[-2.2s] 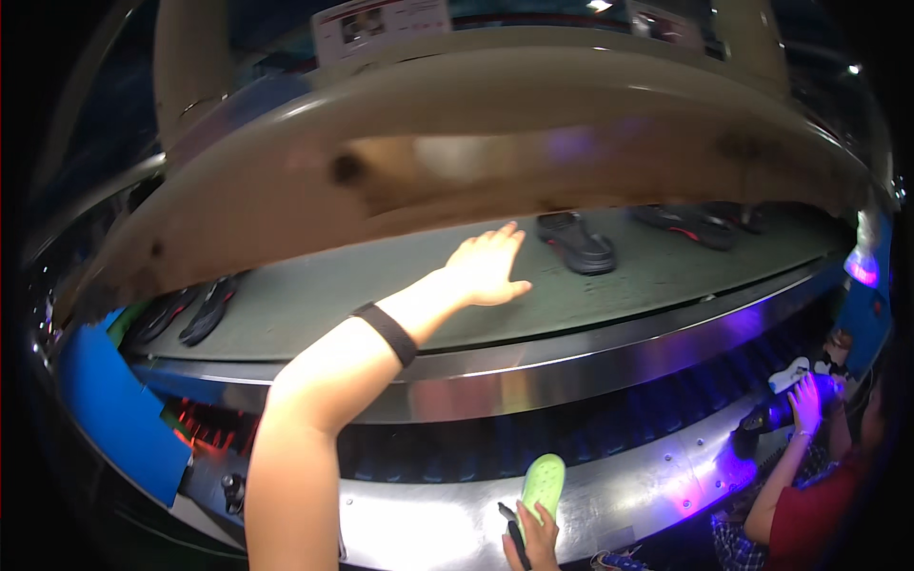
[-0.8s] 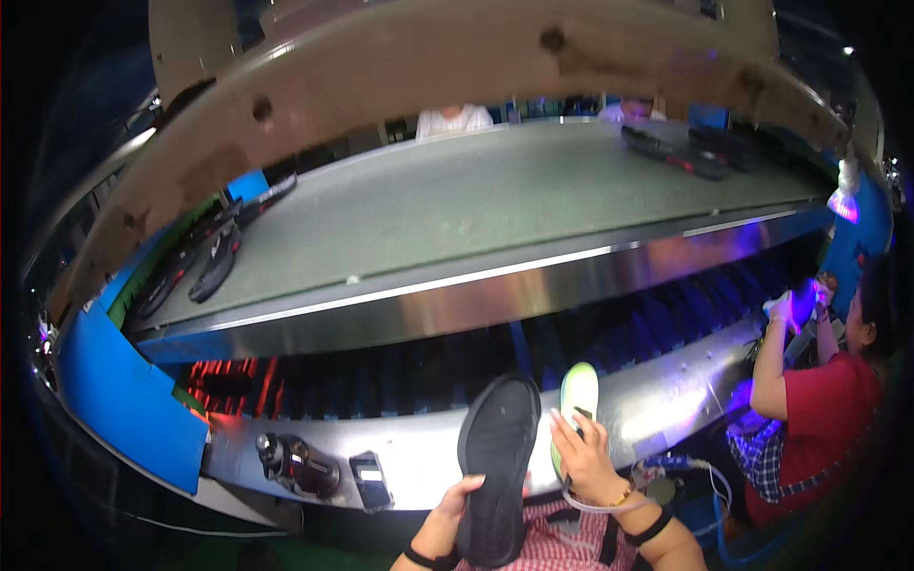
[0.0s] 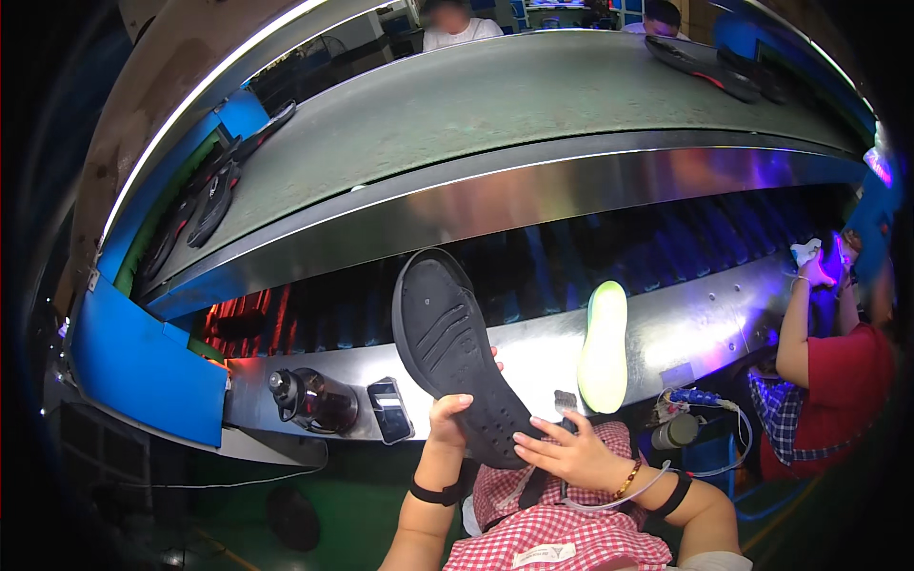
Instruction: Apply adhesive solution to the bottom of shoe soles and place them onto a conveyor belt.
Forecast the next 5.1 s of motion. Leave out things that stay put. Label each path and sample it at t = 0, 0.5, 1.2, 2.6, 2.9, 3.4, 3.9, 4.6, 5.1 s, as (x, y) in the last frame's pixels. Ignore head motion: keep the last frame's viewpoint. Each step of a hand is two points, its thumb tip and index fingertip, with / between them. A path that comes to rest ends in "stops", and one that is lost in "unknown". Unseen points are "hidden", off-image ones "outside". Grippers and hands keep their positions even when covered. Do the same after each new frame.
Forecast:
black shoe sole with red accent: (457, 360) (458, 362) (519, 372) (507, 371) (484, 377) (510, 392) (474, 368) (419, 363) (408, 360)
black-handled glue brush with tube: (568, 417) (578, 401) (600, 367) (525, 391) (560, 435) (552, 389) (547, 427) (569, 412) (587, 437)
left hand: (464, 400)/(476, 346) (483, 391)/(471, 356) (467, 367)/(525, 347) (453, 372)/(500, 345) (422, 374)/(492, 346) (435, 379)/(497, 349) (403, 378)/(480, 331) (357, 394)/(443, 326) (351, 389)/(412, 315)
right hand: (546, 461)/(523, 449) (563, 446)/(546, 440) (598, 376)/(593, 355) (518, 396)/(511, 382) (554, 451)/(540, 438) (536, 404)/(525, 385) (535, 442)/(521, 427) (555, 434)/(545, 413) (571, 453)/(558, 439)

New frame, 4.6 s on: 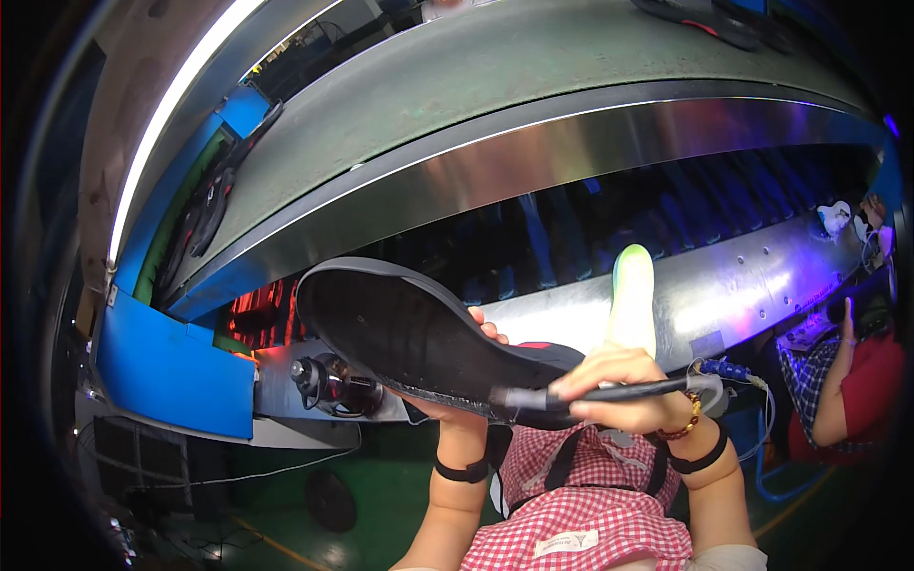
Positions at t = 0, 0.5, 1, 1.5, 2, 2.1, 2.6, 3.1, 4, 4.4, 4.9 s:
black shoe sole with red accent: (428, 347) (416, 345) (438, 326) (494, 271) (581, 318) (580, 331) (565, 374) (545, 371) (541, 387) (497, 369) (471, 370)
black-handled glue brush with tube: (588, 395) (609, 421) (610, 387) (599, 418) (596, 426) (614, 430) (614, 424) (622, 392) (595, 378) (591, 443) (584, 410)
left hand: (369, 381)/(452, 305) (359, 379)/(419, 296) (348, 350)/(427, 279) (455, 380)/(518, 328) (517, 387)/(553, 353) (519, 389)/(556, 362) (512, 386)/(552, 369) (445, 379)/(494, 374) (472, 355)/(544, 335) (421, 362)/(490, 327) (387, 376)/(445, 314)
right hand: (574, 419)/(563, 396) (592, 438)/(577, 424) (605, 405)/(592, 387) (582, 438)/(568, 418) (592, 445)/(570, 438) (600, 445)/(577, 437) (621, 438)/(597, 432) (622, 415)/(606, 404) (579, 389)/(571, 378) (580, 455)/(571, 443) (569, 431)/(559, 417)

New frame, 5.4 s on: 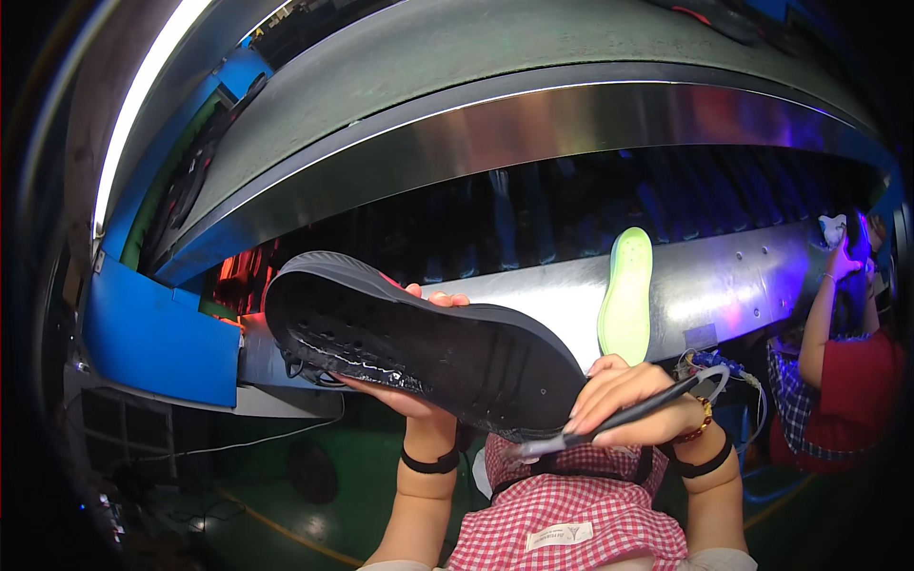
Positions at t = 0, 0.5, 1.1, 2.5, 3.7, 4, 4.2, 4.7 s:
black shoe sole with red accent: (426, 350) (426, 307) (489, 256) (573, 358) (560, 333) (561, 340) (551, 332) (522, 327)
black-handled glue brush with tube: (607, 421) (609, 385) (585, 399) (629, 404) (641, 305) (640, 268) (578, 335) (656, 353)
left hand: (327, 373)/(402, 279) (331, 324)/(399, 256) (430, 355)/(516, 296) (532, 353)/(561, 359) (505, 345)/(546, 342) (511, 344)/(553, 344) (512, 340)/(552, 337) (469, 369)/(512, 354)
right hand: (598, 447)/(584, 434) (611, 395)/(598, 379) (577, 425)/(562, 405) (632, 413)/(602, 412) (634, 311)/(624, 302) (625, 266)/(626, 246) (561, 352)/(576, 317) (704, 315)/(661, 345)

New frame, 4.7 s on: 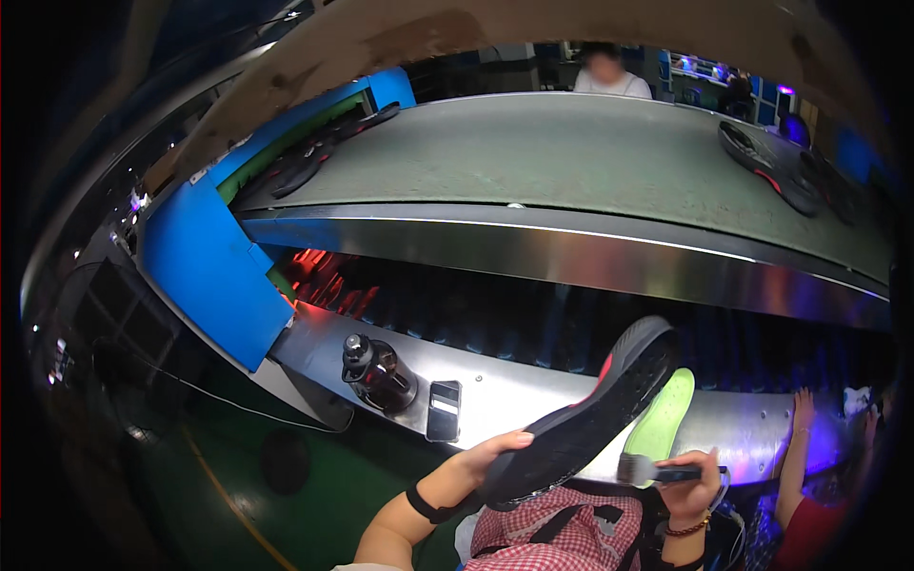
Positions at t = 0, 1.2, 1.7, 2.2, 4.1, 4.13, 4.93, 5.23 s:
black shoe sole with red accent: (583, 418) (342, 157) stops
black shoe sole with red accent: (768, 168) (768, 168) (768, 168) (775, 176) (298, 202) (298, 202) (529, 195) (525, 200)
black-handled glue brush with tube: (671, 471) (670, 444) (661, 432) (662, 443) (668, 457) (670, 457) (676, 456) (678, 452)
left hand: (524, 438)/(558, 438) (529, 169)/(518, 126) (764, 204)/(767, 145) (771, 209)/(786, 162) (335, 230)/(323, 208) (333, 230)/(319, 209) (515, 285)/(501, 262) (482, 233)/(500, 220)
right hand: (719, 450)/(678, 465) (666, 452)/(671, 438) (700, 418)/(689, 413) (818, 374)/(813, 362) (662, 461)/(668, 451) (663, 462)/(669, 451) (669, 458)/(675, 447) (672, 452)/(676, 443)

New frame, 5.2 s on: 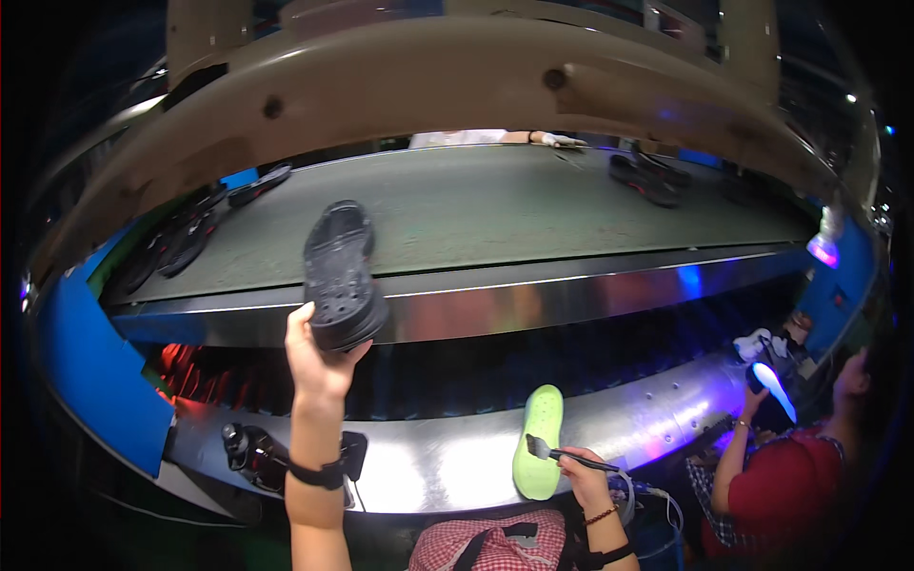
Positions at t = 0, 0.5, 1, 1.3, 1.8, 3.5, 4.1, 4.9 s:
black shoe sole with red accent: (341, 274) (382, 412) (477, 465) (480, 466) (480, 465) (456, 448) (406, 418) (373, 415)
black-handled glue brush with tube: (568, 457) (577, 447) (517, 459) (512, 441) (506, 414) (504, 463) (505, 503) (519, 516)
left hand: (310, 310)/(326, 295) (347, 442)/(400, 409) (411, 459)/(468, 447) (424, 457)/(487, 447) (424, 456)/(492, 447) (391, 446)/(448, 426) (353, 443)/(429, 410) (311, 436)/(381, 393)
right hand: (562, 459)/(564, 450) (571, 451)/(570, 440) (507, 467)/(500, 456) (502, 445)/(497, 435) (494, 417)/(492, 406) (482, 491)/(476, 477) (487, 519)/(480, 506) (506, 529)/(496, 518)

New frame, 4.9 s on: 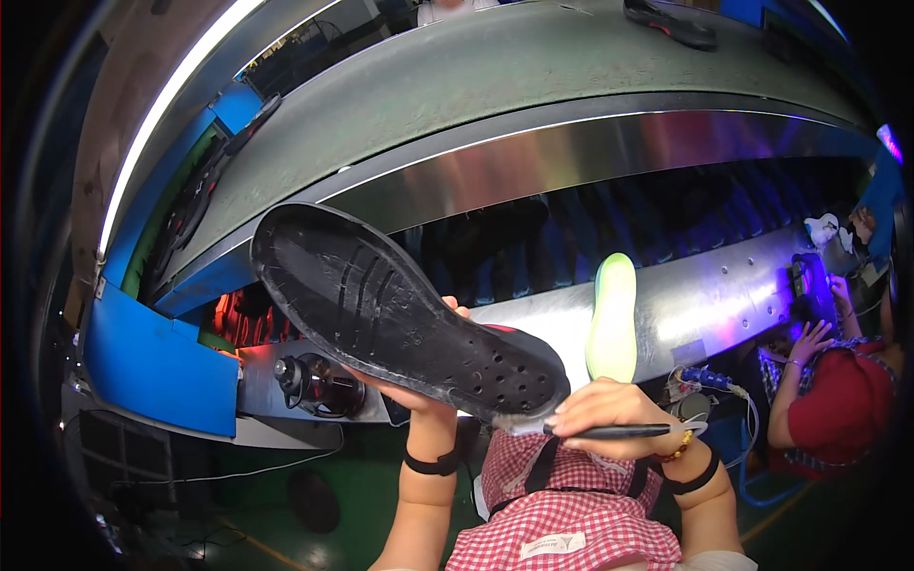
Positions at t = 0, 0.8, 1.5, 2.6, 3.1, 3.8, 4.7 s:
black shoe sole with red accent: (407, 321) (436, 273) (576, 348) (535, 361) (483, 366) (481, 359) (434, 362)
black-handled glue brush with tube: (588, 430) (575, 421) (597, 439) (617, 397) (578, 389) (547, 449) (575, 421)
left hand: (343, 360)/(415, 291) (425, 402)/(484, 320) (515, 377)/(554, 373) (422, 376)/(475, 369) (445, 344)/(497, 322) (406, 349)/(473, 313) (347, 381)/(421, 298)
right hand: (574, 446)/(562, 434) (569, 440)/(560, 420) (598, 457)/(568, 448) (614, 414)/(603, 405) (568, 407)/(559, 387) (543, 450)/(536, 445) (558, 436)/(552, 418)

